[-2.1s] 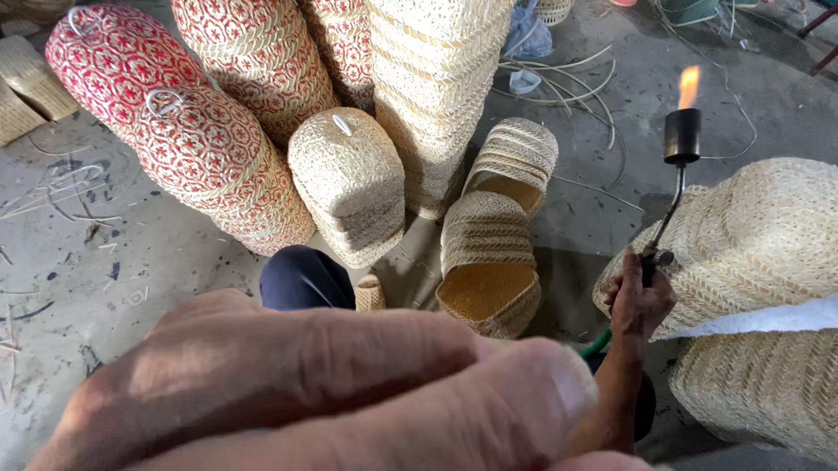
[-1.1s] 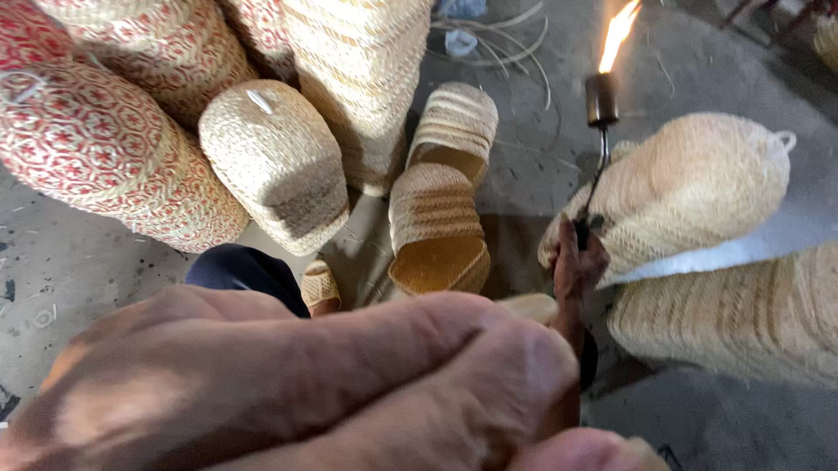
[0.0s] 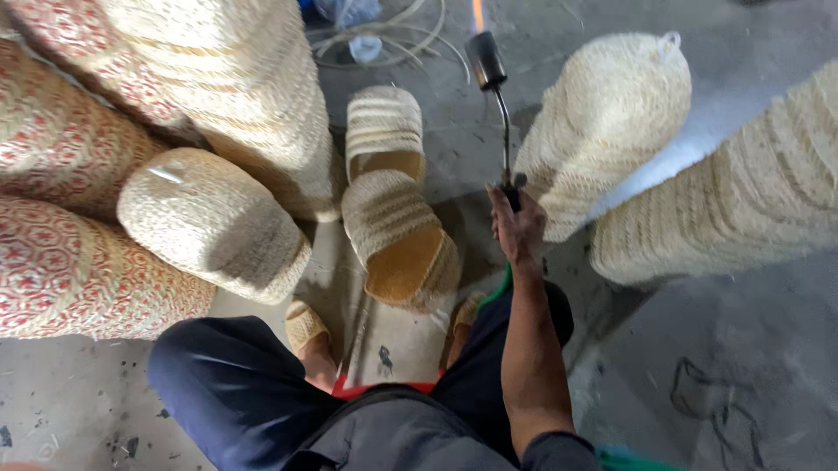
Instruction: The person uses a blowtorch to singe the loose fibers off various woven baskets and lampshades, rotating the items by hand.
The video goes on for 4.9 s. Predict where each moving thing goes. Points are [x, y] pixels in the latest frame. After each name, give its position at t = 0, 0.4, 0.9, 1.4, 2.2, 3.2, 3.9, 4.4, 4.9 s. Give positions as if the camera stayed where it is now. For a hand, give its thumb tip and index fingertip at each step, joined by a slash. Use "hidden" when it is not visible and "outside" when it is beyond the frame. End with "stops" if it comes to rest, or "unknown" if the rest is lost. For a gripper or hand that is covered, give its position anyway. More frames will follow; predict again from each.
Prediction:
gas blowtorch: [505, 124] [511, 132] [513, 143] [508, 155] [511, 129] [457, 208] [511, 153] [478, 188] [493, 167]
cream woven basket with loop: [411, 267] [411, 267] [411, 267] [411, 267] [411, 273] [417, 273] [317, 151] [287, 92] [303, 87]
left hand: [353, 287]/[342, 249] [357, 337]/[338, 326] [310, 362]/[318, 375] [329, 348]/[325, 364] [436, 298]/[415, 293] [448, 256]/[453, 265] [336, 216]/[337, 214] [333, 210]/[329, 194] [330, 213]/[323, 192]
right hand: [498, 193]/[496, 204] [503, 190]/[502, 204] [500, 187]/[503, 204] [497, 185]/[499, 204] [505, 193]/[509, 208] [445, 252]/[480, 250] [523, 223]/[525, 234] [526, 257]/[536, 243] [538, 235]/[546, 228]

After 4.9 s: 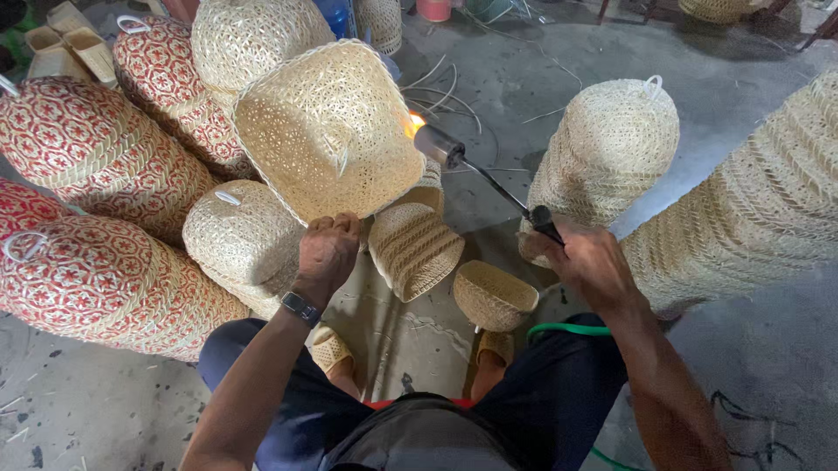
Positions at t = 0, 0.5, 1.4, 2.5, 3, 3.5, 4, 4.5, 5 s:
gas blowtorch: [492, 184] [482, 146] [416, 165] [473, 166] [433, 195] [379, 247] [375, 212] [440, 229] [423, 206]
cream woven basket with loop: [330, 133] [364, 151] [393, 159] [423, 289] [374, 246] [355, 213] [343, 214] [314, 206] [314, 201]
left hand: [352, 236]/[347, 218] [371, 247]/[369, 236] [388, 250]/[387, 237] [368, 286]/[360, 271] [341, 289]/[346, 275] [338, 275]/[338, 261] [334, 268]/[331, 253] [311, 266]/[301, 256] [297, 263]/[293, 254]
right hand: [535, 238]/[542, 235] [511, 201]/[537, 201] [459, 220]/[476, 218] [493, 232]/[506, 241] [474, 235]/[474, 242] [412, 276]/[425, 275] [419, 257]/[429, 250] [468, 277]/[482, 279] [453, 253]/[463, 251]

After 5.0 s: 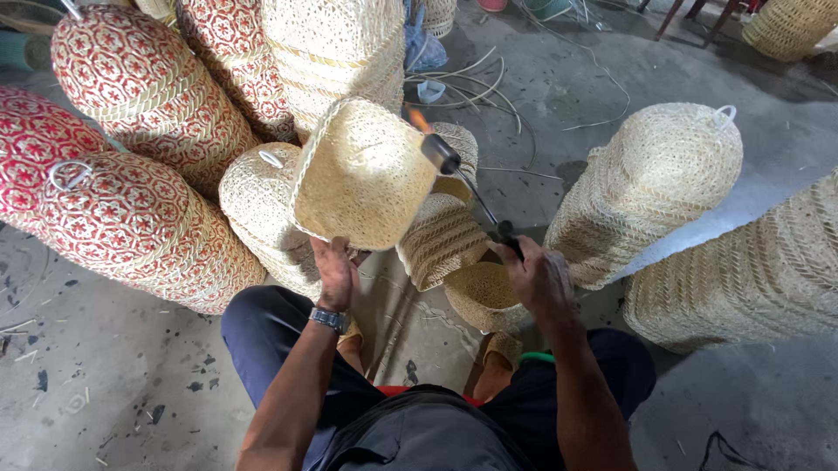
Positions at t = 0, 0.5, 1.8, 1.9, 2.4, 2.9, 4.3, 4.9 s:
gas blowtorch: [474, 194] [474, 188] [453, 225] [450, 230] [440, 214] [484, 196] [541, 172] [500, 167]
cream woven basket with loop: [364, 173] [350, 163] [367, 149] [372, 151] [394, 159] [402, 160] [429, 207] [421, 233]
left hand: [331, 233]/[328, 223] [335, 232]/[317, 212] [360, 222]/[344, 211] [367, 218]/[352, 209] [383, 230]/[373, 214] [390, 231]/[375, 217] [380, 248]/[389, 250] [423, 281]/[417, 256]
right hand: [498, 245]/[507, 245] [498, 242]/[505, 239] [483, 271]/[497, 270] [479, 272]/[493, 272] [470, 261]/[477, 253] [497, 251]/[508, 254] [527, 240]/[540, 259] [491, 238]/[502, 251]

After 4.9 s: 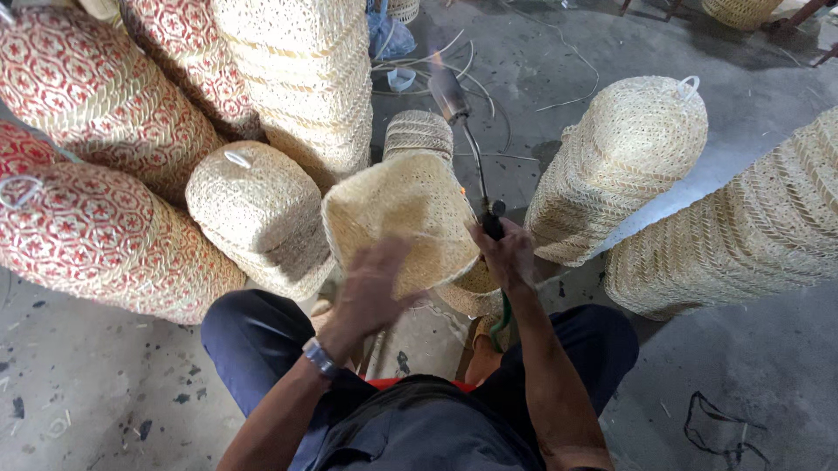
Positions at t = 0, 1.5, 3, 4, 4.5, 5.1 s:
gas blowtorch: [477, 153] [493, 193] [473, 208] [462, 211] [467, 188] [455, 197]
cream woven basket with loop: [401, 225] [355, 191] [279, 154] [286, 145] [314, 163] [340, 181]
left hand: [406, 273]/[398, 248] [310, 210]/[313, 187] [212, 198]/[234, 173] [219, 184]/[235, 199] [252, 185]/[267, 202] [301, 204]/[317, 213]
right hand: [472, 226]/[483, 238] [537, 245]/[532, 246] [522, 245]/[531, 264] [512, 246]/[513, 255] [516, 225]/[524, 235] [504, 235]/[515, 239]

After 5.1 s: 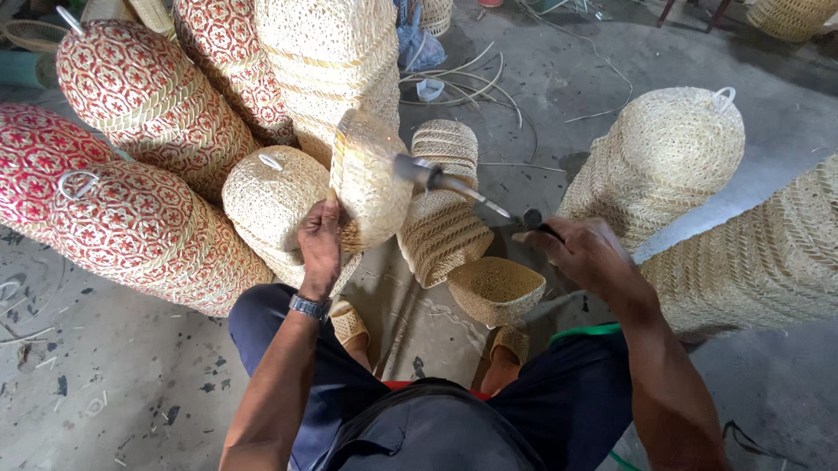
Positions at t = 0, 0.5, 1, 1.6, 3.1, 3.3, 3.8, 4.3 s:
gas blowtorch: [479, 199] [465, 229] [473, 238] [501, 198] [561, 149] [573, 149] stops
cream woven basket with loop: [369, 181] [364, 183] [337, 173] [335, 167] [268, 176] stops
cream woven basket with loop: [496, 290] [496, 290] [496, 290] [496, 290] [496, 290] [496, 290] [494, 286] [462, 328]
left hand: [331, 202]/[345, 211] [342, 211]/[346, 208] [299, 201]/[309, 188] [277, 202]/[287, 193] [291, 197]/[246, 176] [351, 210]/[325, 191] [488, 287]/[469, 300] [443, 336]/[440, 338]
right hand: [527, 237]/[539, 242] [518, 264]/[528, 258] [524, 269]/[541, 272] [551, 244]/[545, 245] [578, 202]/[574, 222] [582, 202]/[579, 222] [580, 201]/[575, 225] [585, 199]/[579, 218]

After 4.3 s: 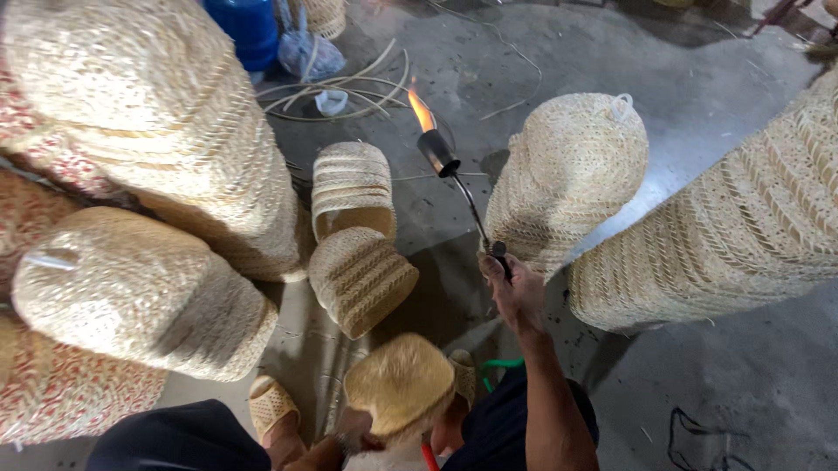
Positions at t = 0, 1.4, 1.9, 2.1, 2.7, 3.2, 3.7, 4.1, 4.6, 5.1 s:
gas blowtorch: [469, 203] [319, 312] [337, 300] [306, 324] [346, 297] [374, 341] [377, 312] [385, 338] [363, 297] [420, 249]
cream woven basket with loop: [399, 386] [269, 297] [267, 295] [272, 290] [250, 279] [222, 279] [208, 280] [195, 262] [291, 313] [367, 329]
left hand: [377, 405]/[376, 404] [258, 372]/[203, 332] [248, 373]/[194, 331] [261, 369]/[206, 327] [244, 364]/[192, 328] [215, 363]/[167, 327] [189, 356]/[168, 320] [209, 348]/[202, 336] [305, 396]/[307, 363] [292, 389]/[278, 364]
right hand: [486, 257]/[489, 271] [369, 370]/[382, 352] [377, 363]/[392, 346] [358, 385]/[372, 363] [387, 363]/[398, 341] [411, 400]/[423, 381] [429, 374]/[440, 383] [425, 392]/[430, 382] [378, 364]/[397, 356] [430, 321]/[440, 323]

